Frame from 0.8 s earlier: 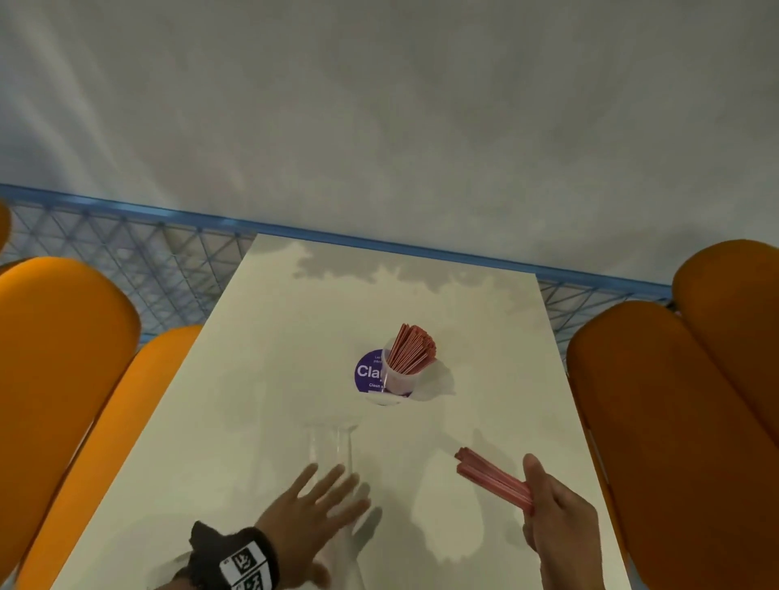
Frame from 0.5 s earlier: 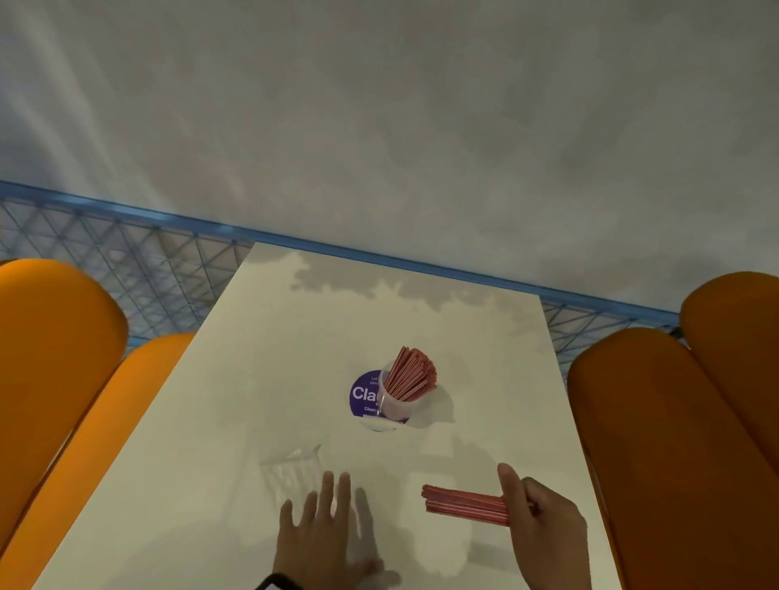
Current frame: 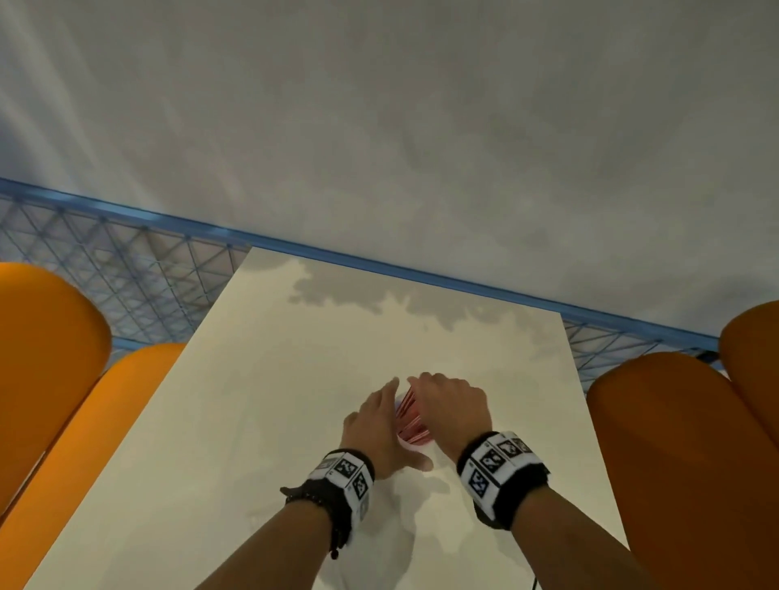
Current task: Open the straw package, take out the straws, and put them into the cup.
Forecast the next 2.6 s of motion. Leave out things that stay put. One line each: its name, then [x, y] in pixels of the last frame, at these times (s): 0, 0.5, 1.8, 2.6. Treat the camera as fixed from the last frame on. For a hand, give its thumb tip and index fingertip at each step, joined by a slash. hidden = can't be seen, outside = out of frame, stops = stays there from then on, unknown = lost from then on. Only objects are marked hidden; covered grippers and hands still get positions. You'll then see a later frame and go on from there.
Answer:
clear plastic straw package: [288, 541] [278, 523] [278, 523] [307, 424]
left hand: [434, 463]/[395, 379] [443, 443]/[418, 385] [307, 465]/[284, 488] [277, 466]/[283, 460]
right hand: [417, 393]/[417, 380] [443, 348]/[440, 367] [451, 479]/[454, 499] [298, 543]/[298, 496]

